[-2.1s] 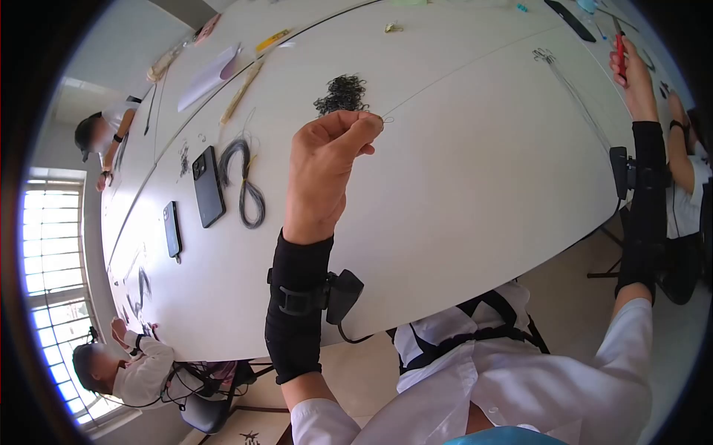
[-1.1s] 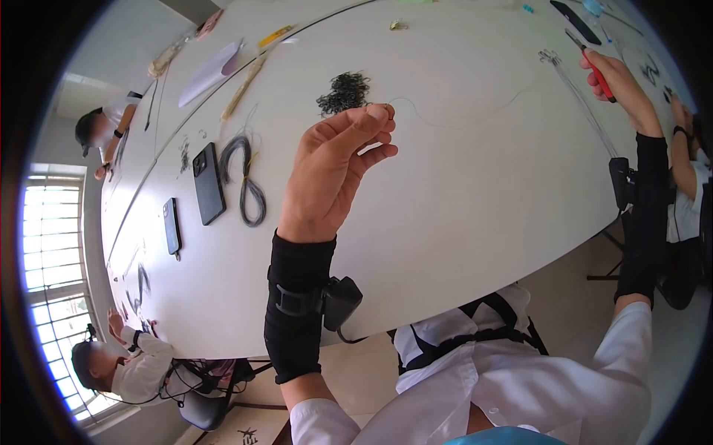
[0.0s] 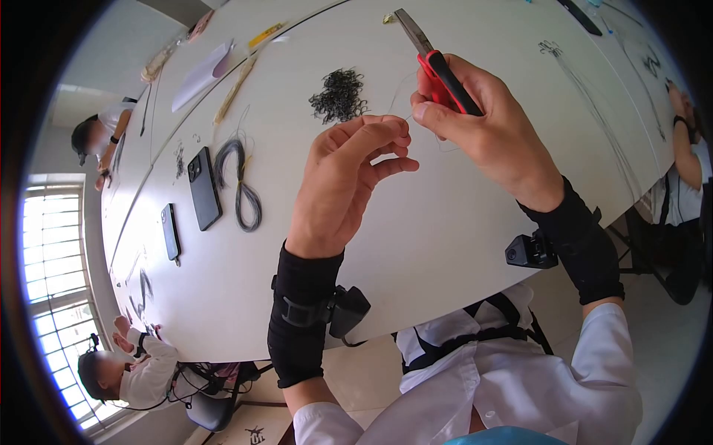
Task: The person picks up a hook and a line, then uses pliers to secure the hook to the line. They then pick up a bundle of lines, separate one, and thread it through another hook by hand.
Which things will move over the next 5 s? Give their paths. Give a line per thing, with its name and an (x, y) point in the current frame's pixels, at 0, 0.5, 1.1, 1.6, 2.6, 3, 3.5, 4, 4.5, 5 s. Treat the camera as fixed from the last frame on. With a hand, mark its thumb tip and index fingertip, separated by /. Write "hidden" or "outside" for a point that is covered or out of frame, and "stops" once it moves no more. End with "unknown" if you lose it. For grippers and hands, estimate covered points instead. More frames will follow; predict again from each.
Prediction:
red and black pliers: (435, 66) (433, 65) (434, 64) (438, 136) (442, 91) (451, 100) (446, 118) (435, 150) (425, 145) (424, 146)
small black fishing hook: (404, 123) (404, 128) (400, 125) (388, 113) (408, 118) (432, 131) (416, 131) (380, 108) stops
thin grey fishing line: (407, 80) (404, 79) (405, 79) (445, 72) (420, 73) (464, 72) (455, 72) (443, 74) (435, 75) (434, 75)
left hand: (382, 121)/(404, 134) (386, 125)/(405, 138) (379, 122)/(401, 134) (374, 116)/(389, 122) (391, 123)/(407, 121) (407, 143)/(415, 117) (395, 140)/(400, 129) (367, 123)/(369, 112) stops
right hand: (416, 108)/(422, 100) (418, 107)/(428, 104) (417, 100)/(426, 101) (434, 140)/(444, 175) (425, 117)/(420, 117) (449, 126)/(438, 130) (446, 113)/(444, 145) (435, 167)/(443, 184) (422, 160)/(439, 186) (422, 159)/(438, 182)

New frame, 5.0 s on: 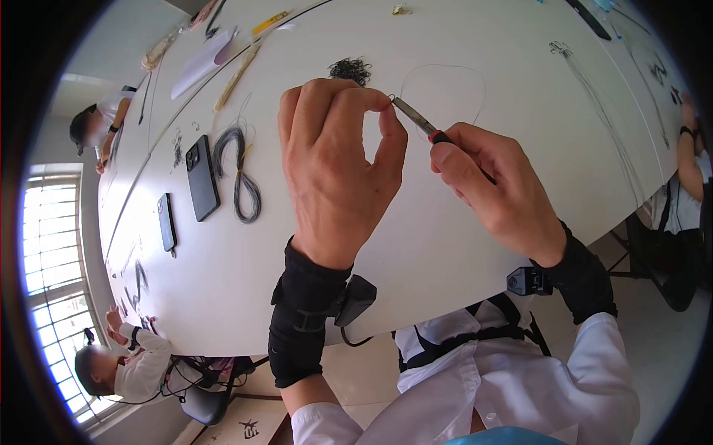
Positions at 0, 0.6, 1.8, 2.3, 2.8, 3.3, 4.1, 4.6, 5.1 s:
red and black pliers: (439, 138) (468, 83) (465, 95) (465, 88) (467, 88) (467, 90) (469, 89) (499, 79) (490, 81)
small black fishing hook: (391, 98) (438, 115) (442, 120) (440, 115) (433, 114) (435, 115) (437, 113) stops
thin grey fishing line: (452, 66) (437, 63) (467, 62) (436, 60) (439, 62) (440, 62) (442, 62) (452, 63) (453, 62)
left hand: (378, 114)/(380, 103) (412, 123)/(424, 111) (415, 127)/(410, 115) (430, 124)/(435, 117) (424, 123)/(436, 122) (425, 119)/(433, 118) (429, 118)/(431, 114) (431, 122)/(430, 115) (441, 121)/(440, 116)
right hand: (437, 152)/(450, 177) (463, 102)/(447, 106) (468, 116)/(449, 114) (464, 107)/(445, 106) (455, 110)/(440, 106) (456, 112)/(443, 111) (459, 109)/(451, 112) (460, 102)/(465, 101) (455, 106)/(461, 107)

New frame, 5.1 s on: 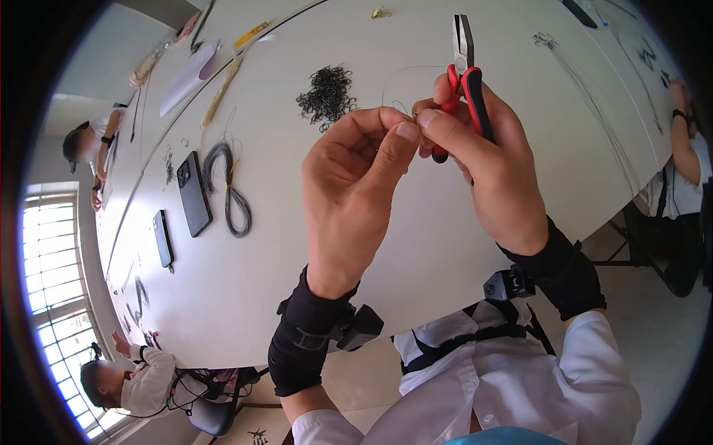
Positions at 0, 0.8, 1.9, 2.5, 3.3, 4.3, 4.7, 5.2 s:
red and black pliers: (465, 82) (440, 98) (484, 78) (474, 84) (433, 191) (439, 192) stops
small black fishing hook: (413, 118) (416, 117) (426, 113) (420, 120) (386, 114) hidden hidden hidden
thin grey fishing line: (423, 66) (410, 67) (420, 70) (422, 69) (440, 66) hidden hidden hidden
left hand: (415, 129)/(415, 123) (404, 130)/(409, 119) (416, 137)/(408, 124) (420, 128)/(417, 125) (377, 125)/(371, 119) (424, 150)/(423, 144) (414, 144)/(415, 137) (398, 141)/(398, 137)
right hand: (428, 112)/(436, 112) (436, 112)/(427, 114) (447, 105)/(447, 99) (433, 114)/(442, 109) (433, 197)/(435, 156) unknown

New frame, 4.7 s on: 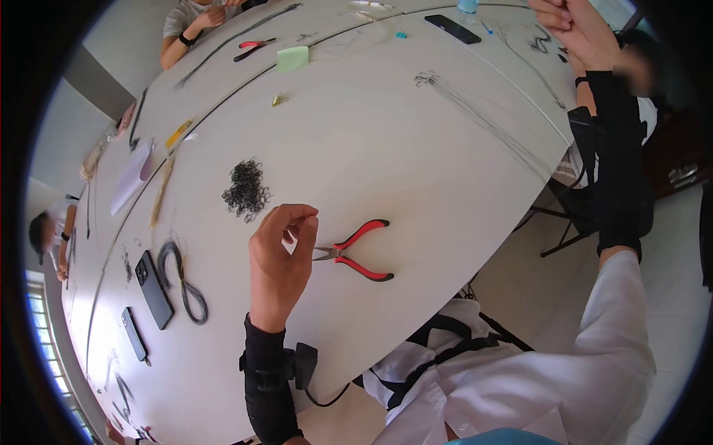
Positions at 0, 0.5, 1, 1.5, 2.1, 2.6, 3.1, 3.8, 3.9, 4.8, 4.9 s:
thin grey fishing line: hidden hidden hidden hidden hidden hidden (206, 312) (211, 194) (217, 204) (276, 219) (285, 223)
left hand: (311, 220)/(311, 214) (299, 221)/(299, 217) (173, 311)/(174, 304) (181, 296)/(178, 277) (189, 288)/(181, 275) (188, 289)/(181, 276) (188, 288)/(180, 277) (170, 289)/(168, 273) (185, 288)/(189, 275) (301, 235)/(303, 231) (301, 240)/(302, 234)
right hand: outside (553, 141)/(548, 132) (386, 215)/(363, 185) (212, 303)/(213, 299) (208, 304)/(212, 299) (208, 306)/(215, 301) (211, 312)/(214, 306) (281, 41)/(275, 51) (245, 117)/(247, 113) (273, 210)/(279, 218) (277, 193)/(277, 208)

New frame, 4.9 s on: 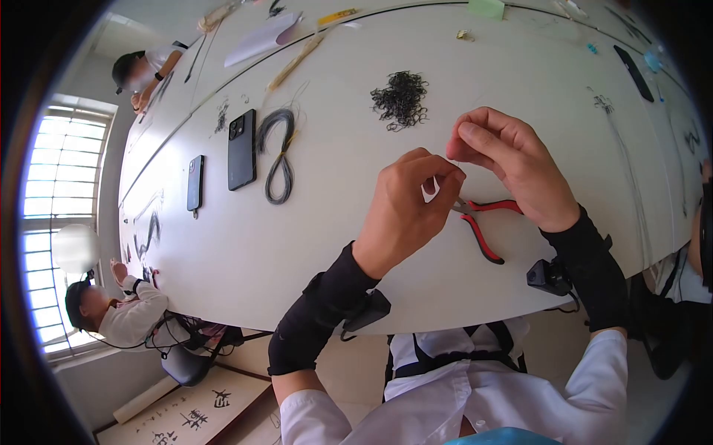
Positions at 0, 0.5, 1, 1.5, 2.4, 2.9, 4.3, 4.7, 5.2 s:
thin grey fishing line: (451, 156) (483, 112) (477, 122) (475, 122) (462, 123) (457, 132) (463, 159) (469, 169) (468, 148)
small black fishing hook: hidden hidden (379, 120) (375, 142) (461, 150) (459, 141) (458, 144) (463, 147) (467, 146)
left hand: (454, 180)/(457, 175) (386, 128)/(387, 118) (377, 119)/(376, 117) (373, 117)/(373, 106) (456, 152)/(455, 145) (457, 145)/(455, 149) (456, 137)/(452, 145) (462, 151)/(454, 152) (465, 150)/(460, 153)
right hand: (468, 124)/(453, 137) (490, 129)/(483, 140) (486, 132)/(480, 144) (485, 132)/(477, 144) (470, 141)/(465, 147) (471, 143)/(466, 150) (476, 141)/(474, 136) (476, 149)/(475, 143) (478, 146)/(477, 142)

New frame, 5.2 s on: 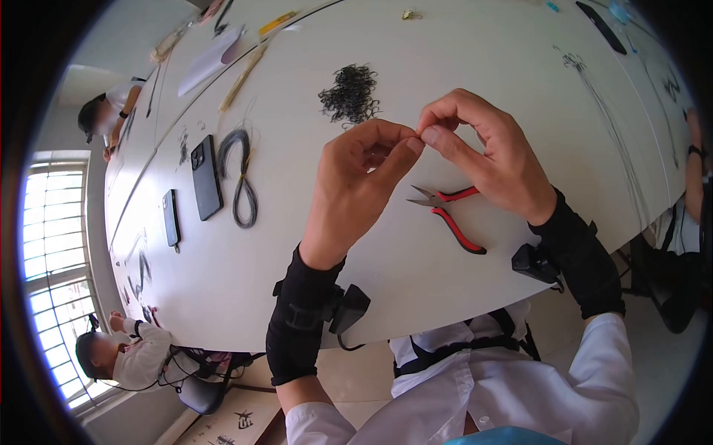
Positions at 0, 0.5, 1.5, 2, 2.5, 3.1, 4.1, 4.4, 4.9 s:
thin grey fishing line: (421, 139) (498, 123) (442, 111) (419, 91) (436, 131) (463, 136) (447, 137) (444, 141) (443, 142)
small black fishing hook: (420, 136) (427, 142) (341, 151) (387, 119) stops
left hand: (417, 142)/(414, 145) (417, 143)/(420, 141) (331, 161)/(332, 163) (374, 130)/(374, 122) (365, 134)/(365, 124) (365, 128)/(363, 120) (362, 131)/(361, 124) (368, 136)/(366, 127) (367, 133)/(369, 116)
right hand: (431, 135)/(430, 129) (416, 166)/(413, 152) (554, 40)/(528, 29) (447, 80)/(413, 66) (403, 98)/(405, 109) (404, 93)/(409, 100) (395, 107)/(401, 110) (395, 116)/(402, 122) (392, 115)/(399, 124)

